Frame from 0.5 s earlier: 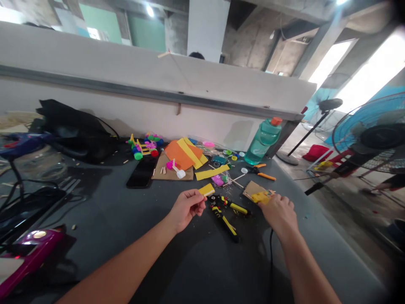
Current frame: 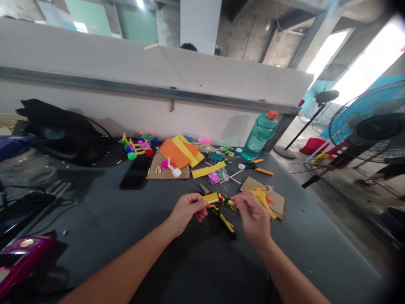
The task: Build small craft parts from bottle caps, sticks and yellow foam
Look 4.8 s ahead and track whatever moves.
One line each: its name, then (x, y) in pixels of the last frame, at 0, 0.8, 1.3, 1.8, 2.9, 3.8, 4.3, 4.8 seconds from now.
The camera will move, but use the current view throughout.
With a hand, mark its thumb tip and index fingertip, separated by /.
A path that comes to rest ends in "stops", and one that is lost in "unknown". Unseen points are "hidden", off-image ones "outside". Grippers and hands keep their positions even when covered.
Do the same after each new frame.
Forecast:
small yellow foam piece with stick: (211, 198) (214, 202) (215, 204) stops
left hand: (208, 202)/(206, 207) (212, 205)/(209, 211) (213, 207)/(210, 213) (214, 208)/(211, 213) (213, 205)/(209, 211) (213, 205)/(211, 212) (216, 205)/(214, 208) (215, 205)/(215, 207)
right hand: (238, 200)/(233, 204) (218, 209)/(218, 204) (219, 207)/(220, 206) (222, 205)/(222, 207) (223, 203)/(222, 207) (223, 204)/(224, 206) (221, 205)/(221, 208) (221, 204)/(222, 210)

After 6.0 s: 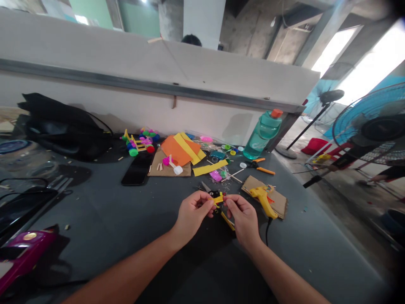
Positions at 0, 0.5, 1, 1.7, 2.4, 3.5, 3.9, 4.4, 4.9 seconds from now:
left hand: (215, 201)/(213, 202) (215, 202)/(214, 204) (213, 201)/(212, 204) (210, 197)/(208, 199) (213, 200)/(211, 202) (220, 207)/(218, 208) (218, 208)/(215, 210) (218, 207)/(215, 212) (216, 205)/(215, 205)
right hand: (228, 199)/(224, 199) (232, 199)/(233, 216) (234, 196)/(233, 196) (293, 183)/(285, 196) (227, 201)/(227, 202) (220, 206)/(222, 209) (218, 207)/(219, 209) (219, 206)/(221, 208) (221, 204)/(224, 206)

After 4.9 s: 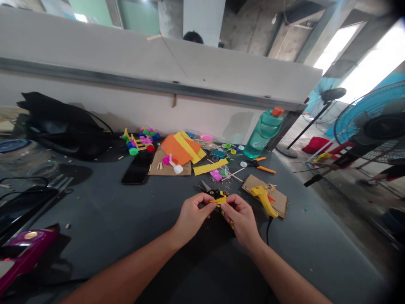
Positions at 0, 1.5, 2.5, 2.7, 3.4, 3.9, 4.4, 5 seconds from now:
left hand: (216, 204)/(216, 204) (216, 203)/(215, 209) (218, 204)/(216, 210) (218, 205)/(215, 213) (217, 202)/(217, 210) (219, 205)/(218, 204) (217, 206)/(216, 206) (217, 205)/(216, 206)

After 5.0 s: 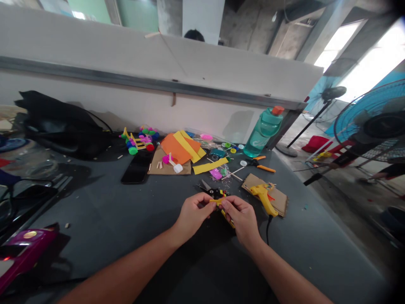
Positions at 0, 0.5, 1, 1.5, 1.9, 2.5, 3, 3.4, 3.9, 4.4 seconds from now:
small yellow foam piece with stick: (216, 201) (217, 202) (218, 201) (219, 200) (218, 199) (219, 201) (219, 202) (217, 200) (209, 193) (197, 183)
left hand: (217, 204)/(215, 205) (217, 205)/(216, 207) (217, 204)/(214, 205) (216, 200)/(215, 202) (218, 203)/(216, 203) (219, 204)/(215, 202) (218, 204)/(215, 203) (216, 202)/(215, 203) (207, 191)/(206, 193) (196, 182)/(193, 183)
right hand: (222, 201)/(219, 203) (219, 205)/(219, 206) (220, 204)/(222, 208) (221, 203)/(221, 206) (220, 203)/(220, 207) (217, 205)/(217, 207) (217, 205)/(217, 208) (217, 206)/(218, 213) (224, 200)/(223, 198) (223, 215)/(227, 191)

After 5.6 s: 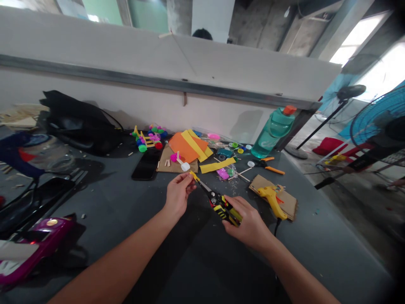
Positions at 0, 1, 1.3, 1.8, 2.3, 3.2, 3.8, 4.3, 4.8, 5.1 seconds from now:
small yellow foam piece with stick: (194, 176) (197, 178) (197, 178) (200, 177) (198, 178) (200, 177) (202, 178) (204, 179) stops
left hand: (194, 175)/(192, 175) (197, 177)/(195, 177) (199, 178)/(196, 178) (199, 178)/(197, 179) (198, 178)/(196, 177) (199, 178)/(196, 177) (201, 178)/(198, 180) (201, 179)/(200, 181) stops

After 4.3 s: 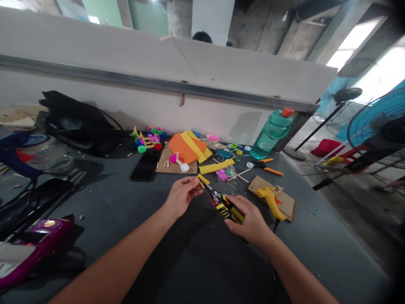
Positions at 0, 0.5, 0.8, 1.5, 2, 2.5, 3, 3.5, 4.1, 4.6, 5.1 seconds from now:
small yellow foam piece with stick: (203, 180) (204, 180) (204, 182) (203, 184) (222, 197) (228, 206) stops
black and yellow snips: (223, 204) (223, 204) (224, 205) (224, 200) (227, 197) stops
left hand: (201, 179)/(199, 182) (201, 180)/(200, 182) (202, 182)/(200, 184) (202, 181)/(199, 181) (221, 197)/(218, 195) (228, 208)/(225, 204) (226, 206)/(222, 203) (226, 205)/(224, 204) (226, 207)/(228, 207) (225, 207)/(226, 198) (223, 206)/(224, 204)
right hand: (229, 219)/(223, 197) (229, 219)/(223, 198) (229, 219)/(224, 198) (229, 215)/(229, 192) (228, 210)/(228, 197) (232, 207)/(229, 208) (234, 207)/(231, 209) (232, 208)/(231, 207) (232, 208)/(229, 209) (235, 207)/(231, 208) (234, 206)/(233, 206)

